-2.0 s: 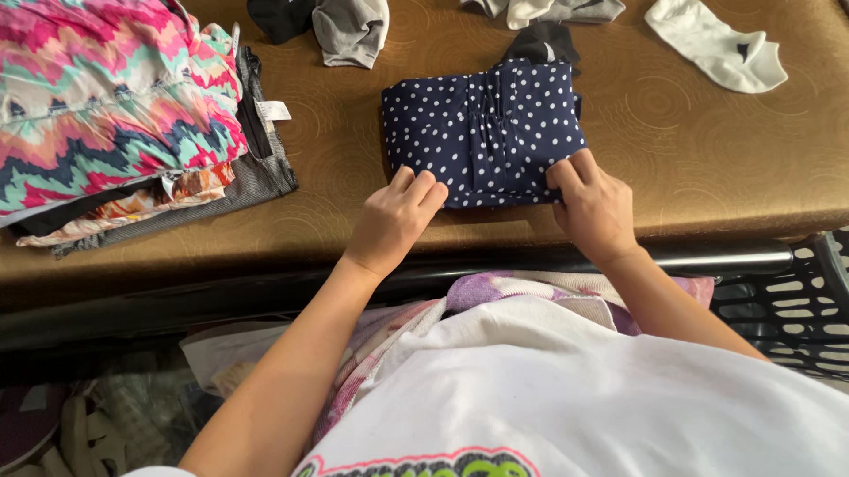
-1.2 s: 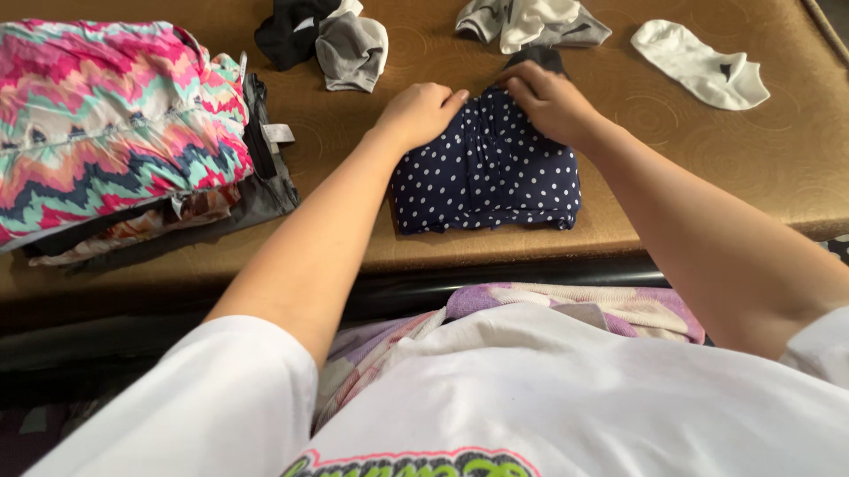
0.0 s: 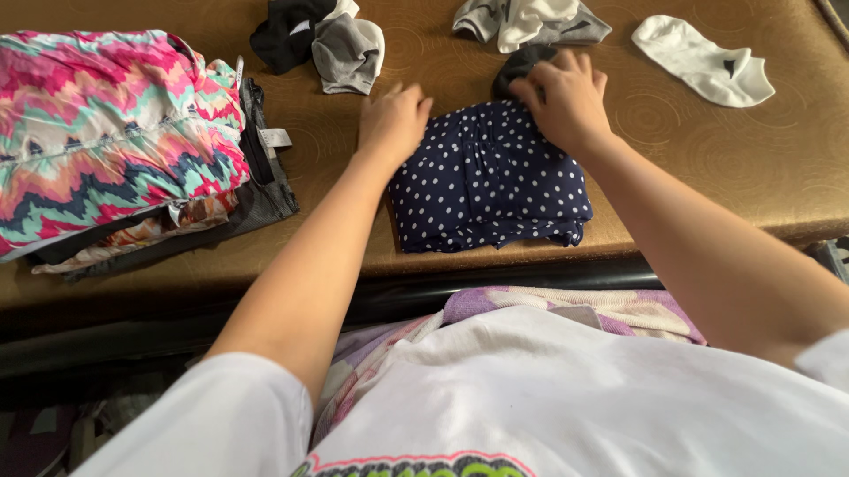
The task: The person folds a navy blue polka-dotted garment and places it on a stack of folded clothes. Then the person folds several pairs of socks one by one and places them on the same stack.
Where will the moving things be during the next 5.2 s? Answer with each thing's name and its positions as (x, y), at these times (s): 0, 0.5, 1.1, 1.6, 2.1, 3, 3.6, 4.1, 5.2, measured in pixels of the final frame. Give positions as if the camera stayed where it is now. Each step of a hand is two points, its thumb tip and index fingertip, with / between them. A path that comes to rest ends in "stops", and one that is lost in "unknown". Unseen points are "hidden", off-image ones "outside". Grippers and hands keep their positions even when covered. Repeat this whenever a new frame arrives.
navy polka-dot garment: (488, 178) (482, 182) (475, 187) (465, 208) (461, 188) (453, 196) (452, 198) (453, 197) (449, 174)
left hand: (433, 98)/(421, 113) (488, 134)/(465, 114) (407, 178)/(374, 179) (389, 168)/(382, 196) (385, 117)/(388, 131) (364, 166)/(339, 168) (424, 235)/(420, 231) (432, 252)/(424, 235) (392, 228)/(399, 252)
right hand: (514, 84)/(524, 87) (508, 149)/(510, 116) (537, 192)/(543, 227) (511, 135)/(517, 142) (481, 93)/(477, 109) (508, 138)/(520, 144) (521, 196)/(508, 199) (504, 229)/(510, 228) (533, 197)/(531, 222)

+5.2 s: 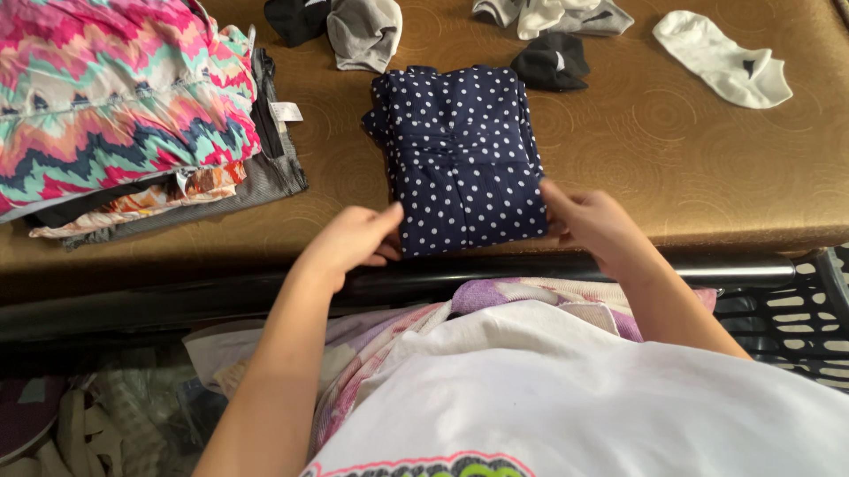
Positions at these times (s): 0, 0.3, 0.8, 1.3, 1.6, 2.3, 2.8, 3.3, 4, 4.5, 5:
navy polka-dot garment: (462, 159) (459, 160) (463, 168) (463, 170) (462, 171) (465, 182) (458, 188) (451, 205) (446, 199) (449, 167) (470, 171)
left hand: (401, 211)/(405, 236) (426, 163)/(408, 176) (406, 72)/(387, 73) (423, 84)/(418, 104) (400, 82)/(401, 95) (442, 98)/(416, 109) (421, 107)/(385, 133) (404, 133)/(387, 158) (408, 123)/(404, 147) (384, 132)/(355, 128) (444, 119)/(441, 100)
right hand: (544, 187)/(539, 214) (508, 175)/(509, 176) (506, 78)/(518, 75) (476, 84)/(489, 84) (498, 75)/(507, 77) (487, 124)/(495, 98) (499, 205)/(526, 190) (521, 158)/(516, 153) (479, 170)/(494, 161) (475, 111)/(480, 89) (510, 160)/(519, 127)

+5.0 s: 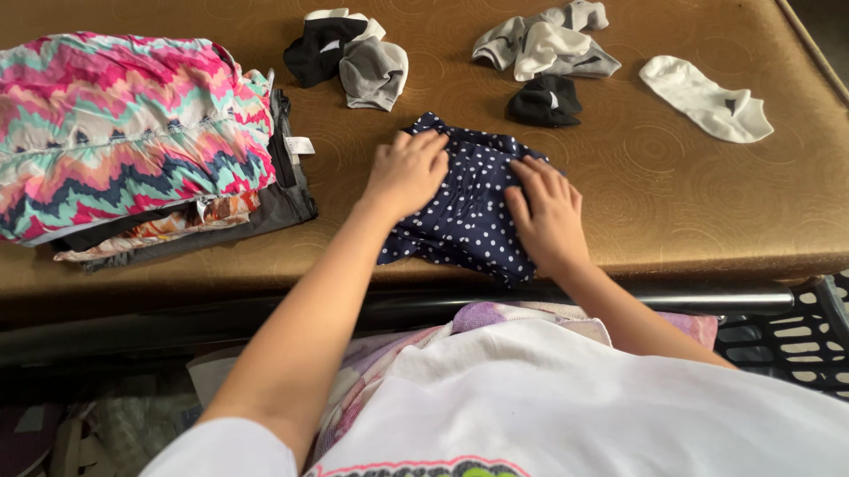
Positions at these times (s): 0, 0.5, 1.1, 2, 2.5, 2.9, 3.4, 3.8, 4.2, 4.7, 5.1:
navy polka-dot garment: (471, 201) (460, 204) (461, 208) (461, 225) (411, 170) (160, 58) (101, 101) (83, 98) (81, 120) stops
left hand: (446, 153)/(443, 135) (439, 133)/(429, 136) (429, 140)/(413, 144) (405, 181)/(389, 216) (352, 129)/(362, 143) outside/(137, 14) (42, 67)/(46, 108) (30, 99)/(27, 80) outside (333, 125)/(299, 75) (385, 158)/(382, 128)
right hand: (509, 192)/(517, 161) (510, 152)/(518, 158) (507, 157)/(516, 161) (521, 208)/(530, 216) (477, 124)/(459, 143) outside/(293, 23) (240, 95)/(256, 33) (191, 132)/(168, 66) (201, 138)/(170, 61) (341, 154)/(322, 84) (470, 186)/(471, 146)

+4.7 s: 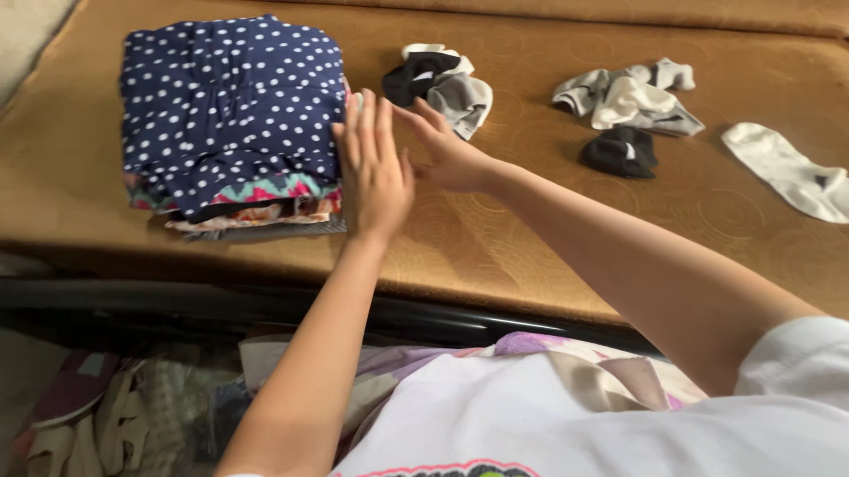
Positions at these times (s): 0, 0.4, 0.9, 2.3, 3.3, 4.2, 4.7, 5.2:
black ankle sock: (620, 152) (620, 152) (622, 129) (636, 147) (636, 147) (636, 147) (636, 147) (577, 225)
black ankle sock: (414, 77) (414, 77) (414, 77) (381, 80) (492, 91) (504, 179) (486, 195) (531, 164)
gray ankle sock: (462, 102) (462, 102) (445, 101) (481, 192) (481, 192) (481, 192) (481, 192) (513, 259)
white ankle sock: (789, 170) (789, 170) (789, 170) (777, 158) (587, 136) (593, 189) (615, 215) (618, 200)
white ankle sock: (451, 60) (451, 60) (451, 60) (451, 60) (479, 105) (521, 199) (521, 199) (544, 184)
white ankle sock: (630, 101) (630, 101) (630, 101) (630, 101) (519, 120) (549, 215) (549, 215) (564, 173)
gray ankle sock: (666, 76) (666, 76) (666, 76) (666, 76) (666, 76) (608, 96) (609, 154) (616, 144)
gray ankle sock: (580, 91) (580, 91) (580, 91) (580, 91) (580, 91) (560, 127) (538, 154) (558, 129)
gray ankle sock: (675, 122) (675, 122) (675, 122) (675, 122) (544, 147) (559, 243) (559, 243) (550, 222)
left hand: (403, 144)/(380, 98) (439, 177)/(439, 150) (446, 149)/(440, 129) (422, 124)/(391, 98) (483, 114)/(483, 86) (527, 144)/(544, 108) (478, 165)/(472, 158) (551, 206)/(526, 154)
right hand: (403, 170)/(394, 108) (518, 209)/(520, 172) (600, 153)/(612, 126) (710, 130)/(740, 123) (588, 94)/(578, 115) (586, 133)/(589, 140) (650, 175)/(644, 183) (577, 173)/(579, 157)

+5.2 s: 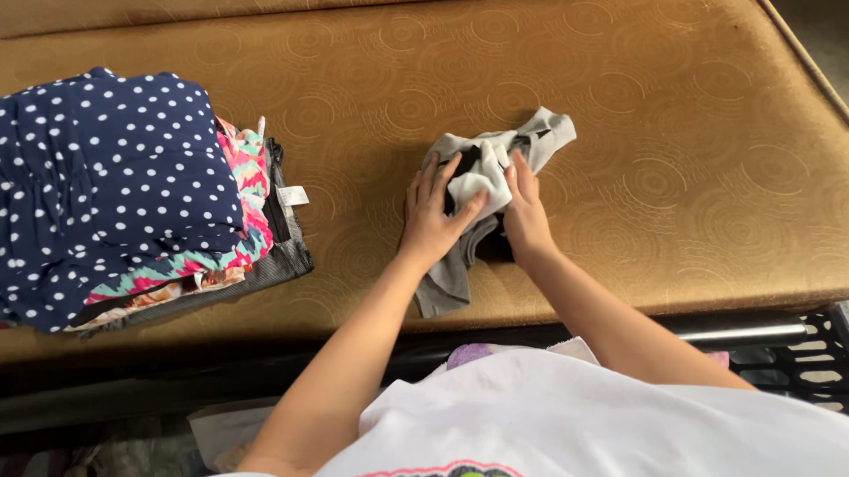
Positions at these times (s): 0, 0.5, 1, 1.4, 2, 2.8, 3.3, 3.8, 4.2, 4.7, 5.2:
black ankle sock: (495, 241) (512, 230) (555, 217) (546, 215) (477, 224) (462, 223) (478, 212) (495, 175) (537, 205) (537, 225) (489, 218)
black ankle sock: (462, 166) (430, 153) (401, 115) (376, 111) (376, 111) (367, 110) (379, 108) (411, 188) (475, 214) (452, 243) (446, 243)
gray ankle sock: (446, 276) (441, 268) (422, 213) (381, 215) stops
white ankle sock: (548, 199) (541, 183) stops
white ankle sock: (467, 192) (444, 184) (405, 136) (392, 147) stops
white ankle sock: (491, 175) (474, 168) (441, 133) (425, 135) stops
gray ankle sock: (458, 144) (455, 140) (451, 125) (441, 132) (441, 132) (441, 132) (441, 132) (441, 132) (441, 132) hidden hidden
gray ankle sock: (480, 231) (477, 223) (454, 162) (437, 162) stops
left hand: (488, 207)/(457, 154) (441, 209)/(416, 161) (419, 196)/(425, 187) (490, 210)/(485, 181) (436, 211)/(424, 188) (358, 136)/(342, 109) (368, 127)/(347, 129) (414, 195)/(403, 196) (441, 193)/(464, 191) (414, 223)/(417, 214) (391, 221)/(408, 220)
right hand: (509, 169)/(512, 151) (532, 209)/(540, 186) (570, 221)/(582, 212) (579, 207)/(566, 206) (530, 214)/(517, 198) (514, 218)/(522, 203) (508, 215)/(528, 190) (520, 192)/(538, 186) (543, 202)/(525, 185) (563, 206)/(564, 201) (487, 202)/(477, 196)

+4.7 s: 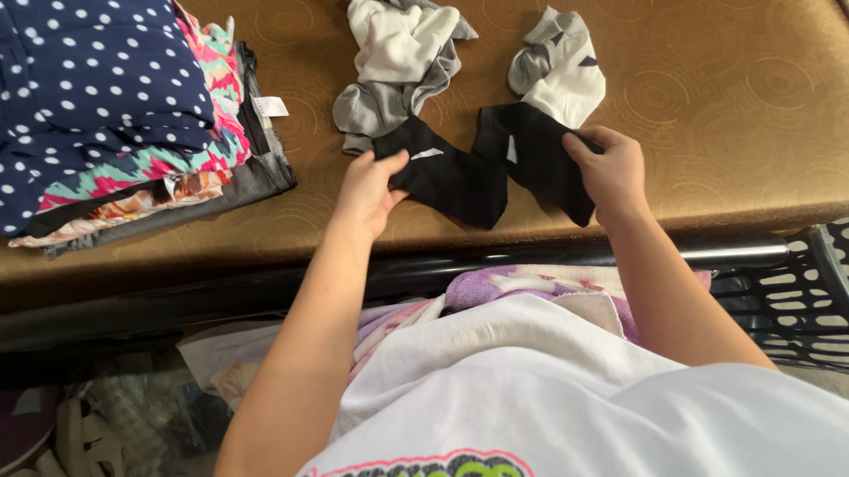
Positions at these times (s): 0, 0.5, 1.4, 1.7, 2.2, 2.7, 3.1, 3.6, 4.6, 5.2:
black ankle sock: (537, 156) (490, 139) (445, 169) (433, 166) (460, 163) (506, 135) (574, 99) stops
black ankle sock: (444, 172) (438, 172) (446, 202) (439, 197) (466, 186) (478, 177) (449, 170) (446, 179) (457, 178) (456, 184)
left hand: (402, 151)/(406, 142) (377, 148)/(395, 148) (429, 155)/(394, 147) (389, 141)/(370, 144) (420, 169)/(399, 178) (395, 153)/(405, 177) (391, 177)/(376, 182) (383, 190)/(379, 130) (392, 170)/(383, 152) (461, 202)/(439, 145)
right hand: (566, 137)/(566, 133) (486, 125)/(475, 117) (487, 226)/(460, 193) (497, 207)/(502, 187) (539, 187)/(524, 164) (574, 105)/(573, 109) (588, 113)/(636, 67) (488, 177)/(499, 145) (526, 164)/(539, 149) (493, 190)/(487, 153)

